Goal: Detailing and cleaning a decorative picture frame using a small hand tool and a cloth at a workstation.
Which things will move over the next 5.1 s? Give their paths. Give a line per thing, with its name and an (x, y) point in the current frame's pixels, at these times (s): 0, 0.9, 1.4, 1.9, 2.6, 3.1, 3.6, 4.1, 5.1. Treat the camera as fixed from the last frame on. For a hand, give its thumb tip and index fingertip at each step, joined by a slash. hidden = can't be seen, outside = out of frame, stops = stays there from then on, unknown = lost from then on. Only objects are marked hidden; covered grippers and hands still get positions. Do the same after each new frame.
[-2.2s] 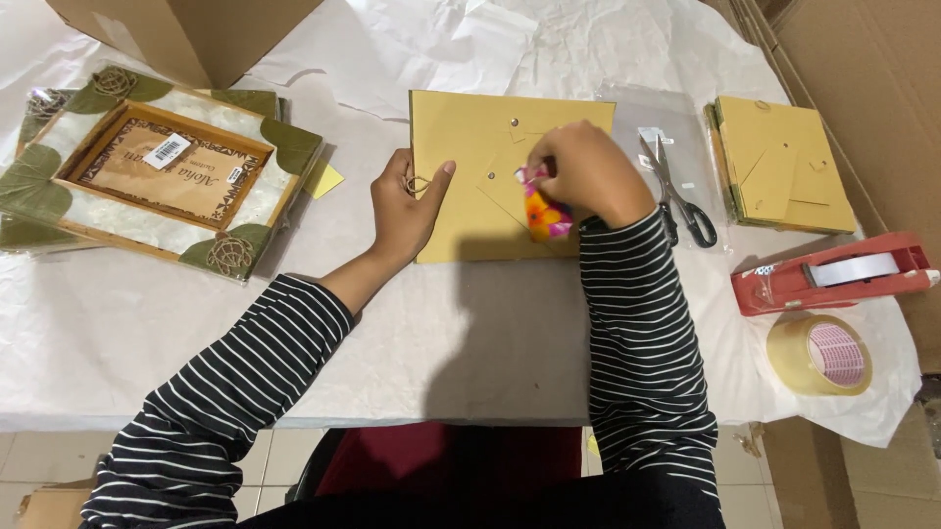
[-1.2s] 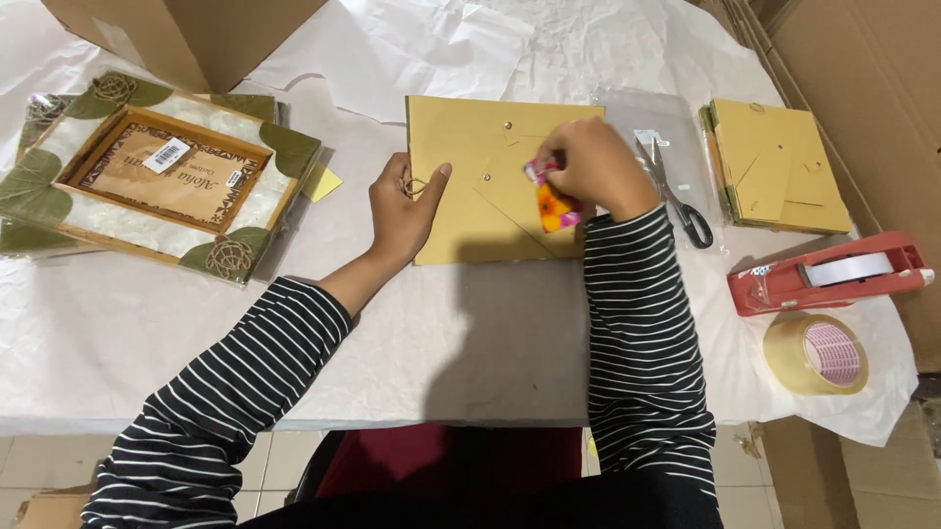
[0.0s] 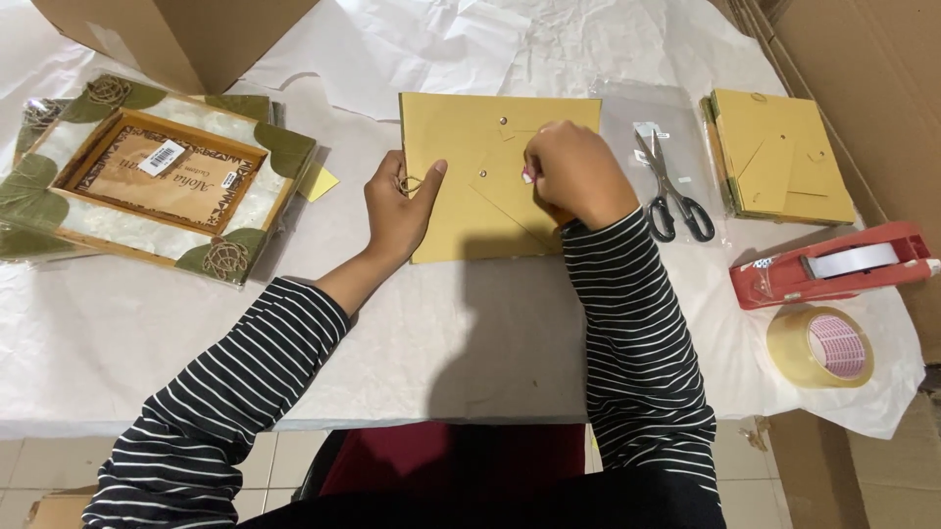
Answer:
colorful pink and orange cloth: (538, 188) (545, 142) (537, 161) (507, 161) (491, 156) (499, 150) (492, 172) (502, 167) (509, 164)
right hand: (541, 177)/(540, 181) (548, 125)/(545, 119) (554, 151)/(533, 156) (495, 166)/(491, 155) (481, 168)/(475, 163) (491, 161)/(484, 156) (492, 183)/(487, 172) (485, 196)/(477, 195) (487, 195)/(480, 187)

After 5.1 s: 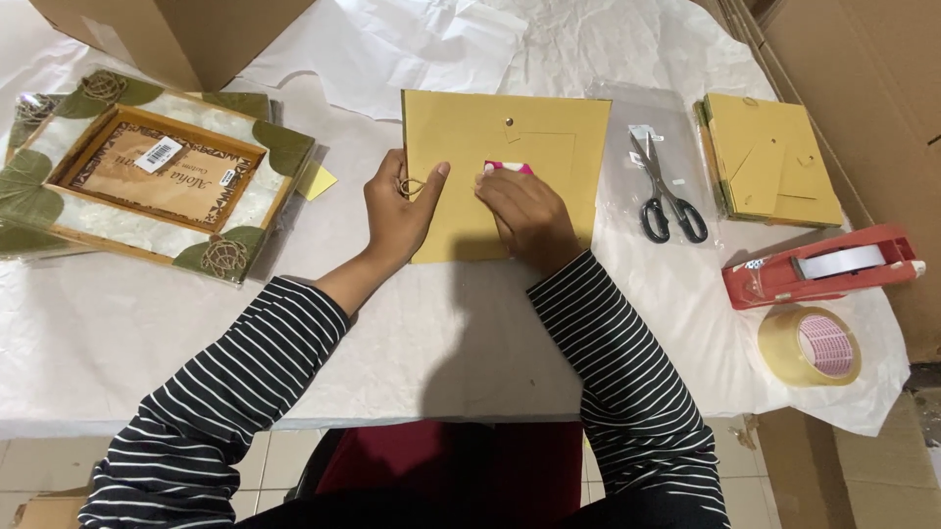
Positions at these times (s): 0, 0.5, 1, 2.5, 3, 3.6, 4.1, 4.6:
picture frame with green leaf corners and yellow back: (503, 176) (505, 175) (504, 177) (512, 176) (530, 181) (526, 163) (518, 168) (529, 186)
colorful pink and orange cloth: (506, 169) (504, 190) (486, 187) (524, 173) (639, 152) (617, 160) (594, 201) (639, 182)
left hand: (442, 164)/(423, 168) (441, 167)/(422, 170) (440, 166)/(422, 171) (445, 172)/(425, 169) (451, 178)/(434, 171) (439, 161)/(432, 151) (400, 150)/(412, 117) (394, 154)/(433, 153)
right hand: (483, 199)/(476, 192) (484, 193)/(499, 173) (488, 194)/(480, 193) (510, 174)/(506, 171) (656, 124)/(663, 111) (608, 131)/(612, 141) (626, 199)/(614, 181) (688, 192)/(623, 178)

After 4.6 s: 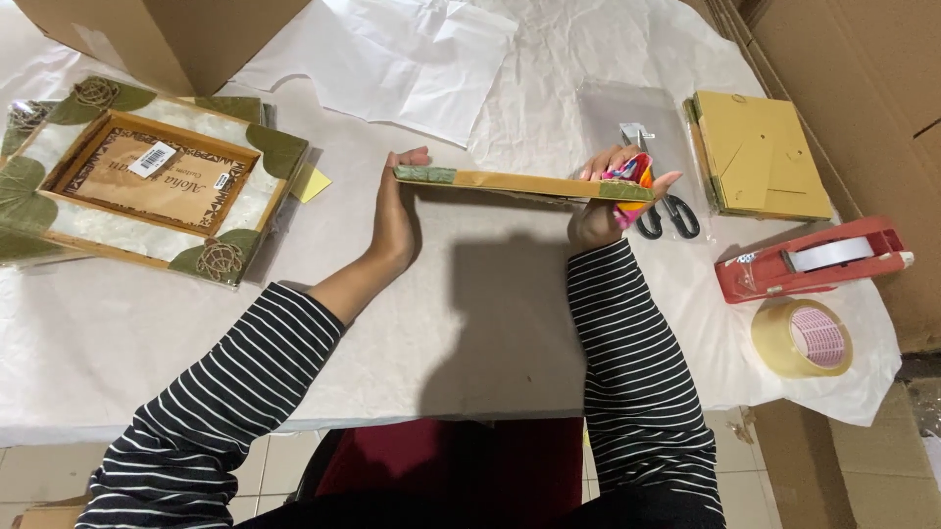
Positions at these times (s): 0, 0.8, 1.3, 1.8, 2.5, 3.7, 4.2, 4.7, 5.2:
picture frame with green leaf corners and yellow back: (522, 185) (515, 186) (482, 184) (496, 181) (474, 172) (543, 186) (515, 205) (495, 192) (450, 137)
colorful pink and orange cloth: (631, 179) (635, 184) (550, 191) (575, 178) (619, 167) (640, 159) (607, 167) (596, 178) (568, 216)
left hand: (387, 156)/(425, 154) (399, 170)/(374, 119) (391, 170)/(357, 100) (435, 174)/(396, 102) (393, 144)/(400, 136) (469, 220)/(467, 242) (470, 190)/(470, 178) (432, 165)/(437, 150) (378, 138)/(375, 127)
right hand: (678, 188)/(614, 176) (678, 164)/(619, 175) (542, 170)/(539, 164) (595, 142)/(598, 112) (634, 136)/(647, 140) (608, 136)/(617, 133) (570, 150)/(580, 137) (583, 149)/(580, 138) (580, 147)/(552, 162)

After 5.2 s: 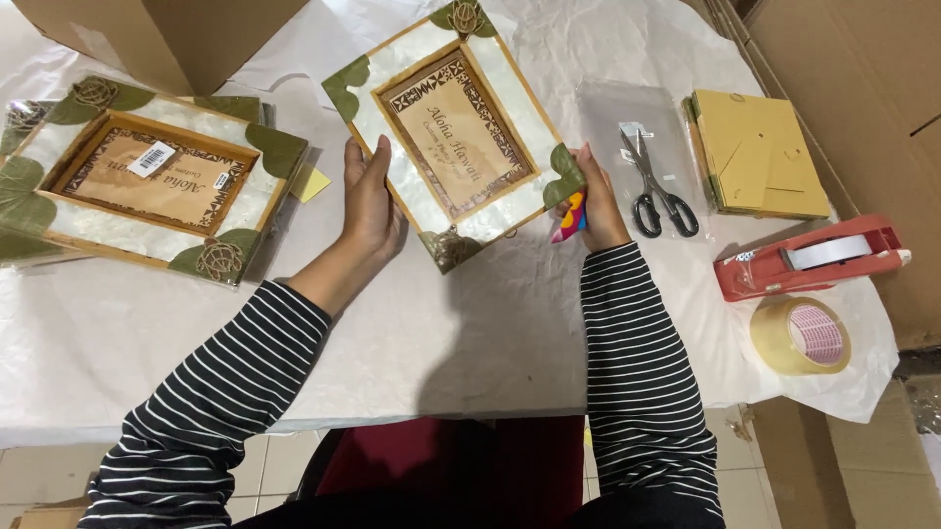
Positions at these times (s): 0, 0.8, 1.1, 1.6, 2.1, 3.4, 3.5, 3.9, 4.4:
picture frame with green leaf corners and yellow back: (453, 135) (530, 154) (512, 187) (501, 184) stops
colorful pink and orange cloth: (570, 215) (643, 169) (634, 161) (626, 174) (496, 194) (507, 179) (495, 171) (493, 195) (491, 192)
left hand: (381, 137)/(378, 126) (420, 163)/(454, 170) (448, 163)/(462, 178) (415, 154)/(412, 190) (433, 149)/(428, 185) (445, 160)/(435, 183) stops
right hand: (582, 146)/(554, 160) (640, 135)/(640, 141) (618, 131)/(622, 131) (624, 164)/(651, 164) (483, 211)/(473, 183) (519, 188)/(519, 189) (500, 198)/(502, 186) (495, 209)/(496, 199) (493, 207)/(489, 191)

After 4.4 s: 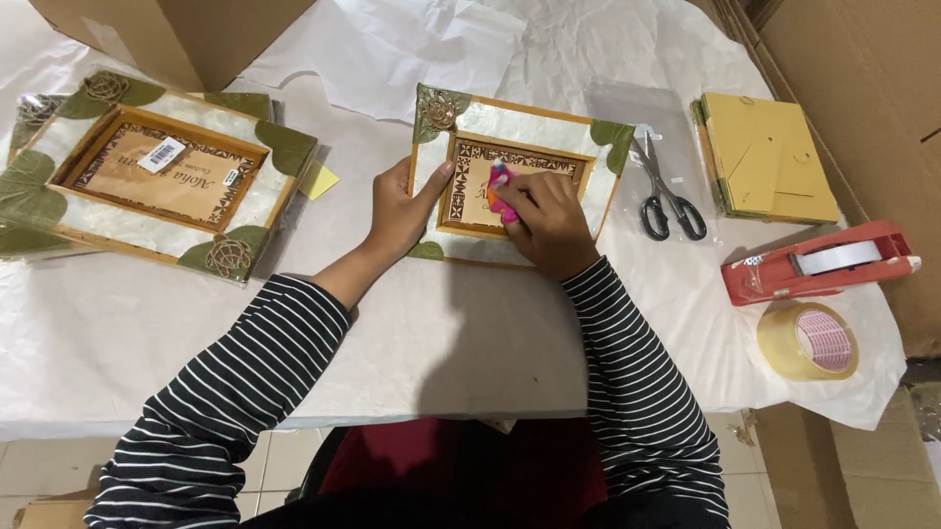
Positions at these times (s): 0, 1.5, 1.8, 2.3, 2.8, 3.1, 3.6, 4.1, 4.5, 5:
colorful pink and orange cloth: (501, 193) (494, 221) (534, 205) (611, 171) (578, 196) (622, 157) (602, 160) (625, 151) (616, 159) (593, 176)
right hand: (503, 207)/(499, 191) (483, 238)/(490, 224) (533, 211)/(542, 207) (617, 177)/(617, 174) (588, 200)/(591, 203) (638, 163)/(635, 156) (600, 160)/(603, 153) (630, 147)/(636, 138) (627, 154)/(629, 148) (603, 175)/(604, 173)

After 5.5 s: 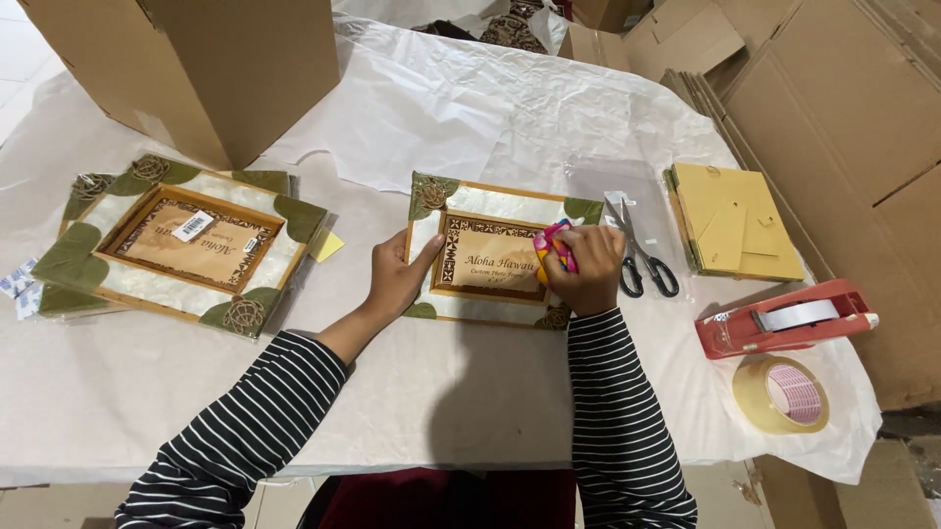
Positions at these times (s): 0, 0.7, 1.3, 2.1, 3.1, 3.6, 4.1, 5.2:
colorful pink and orange cloth: (553, 247) (540, 258) (537, 273) (454, 275) (571, 234) (592, 237) (585, 243) (584, 245)
right hand: (562, 246)/(559, 241) (545, 256)/(548, 261) (545, 262)/(548, 267) (458, 303)/(446, 293) (576, 243)/(571, 243) (582, 227)/(615, 204) (592, 228)/(606, 203) (598, 226)/(605, 203)

